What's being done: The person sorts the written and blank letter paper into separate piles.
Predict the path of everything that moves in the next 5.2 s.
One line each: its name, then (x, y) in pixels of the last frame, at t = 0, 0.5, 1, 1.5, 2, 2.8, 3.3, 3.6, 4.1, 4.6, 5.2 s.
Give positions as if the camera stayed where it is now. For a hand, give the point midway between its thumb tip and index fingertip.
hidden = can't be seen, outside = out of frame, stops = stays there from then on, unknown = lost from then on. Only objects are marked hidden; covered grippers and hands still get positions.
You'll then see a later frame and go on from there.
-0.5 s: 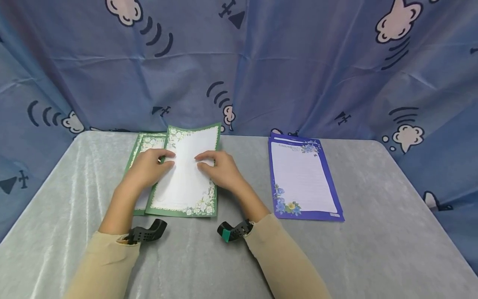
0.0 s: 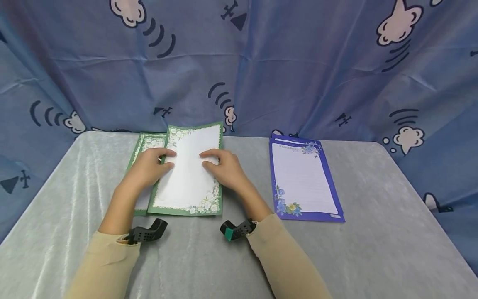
green floral letter paper: (190, 169) (192, 164) (194, 162) (198, 165) (195, 168) (194, 171) (194, 173) (194, 173) (197, 168) (196, 167) (178, 157)
left hand: (184, 159) (182, 157) (184, 156) (190, 159) (189, 159) (190, 160) (193, 164) (193, 164) (190, 162) (188, 161) (168, 150)
right hand: (210, 158) (220, 148) (227, 142) (227, 143) (224, 146) (222, 148) (215, 155) (217, 156) (222, 152) (227, 150) (213, 153)

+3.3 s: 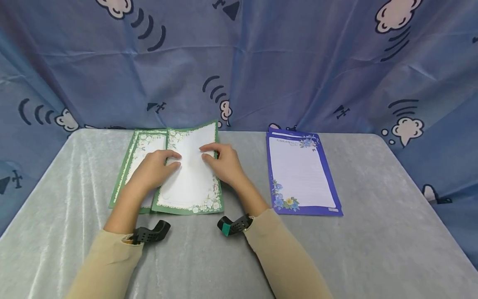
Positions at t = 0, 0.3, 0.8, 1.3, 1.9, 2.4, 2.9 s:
green floral letter paper: (190, 169) (190, 170) (193, 164) (192, 164) (173, 154) (160, 158) (158, 164)
left hand: (189, 160) (188, 161) (185, 158) (183, 158) (162, 147) (149, 147) (148, 155)
right hand: (210, 151) (212, 152) (218, 147) (222, 146) (208, 149) (198, 157) (196, 164)

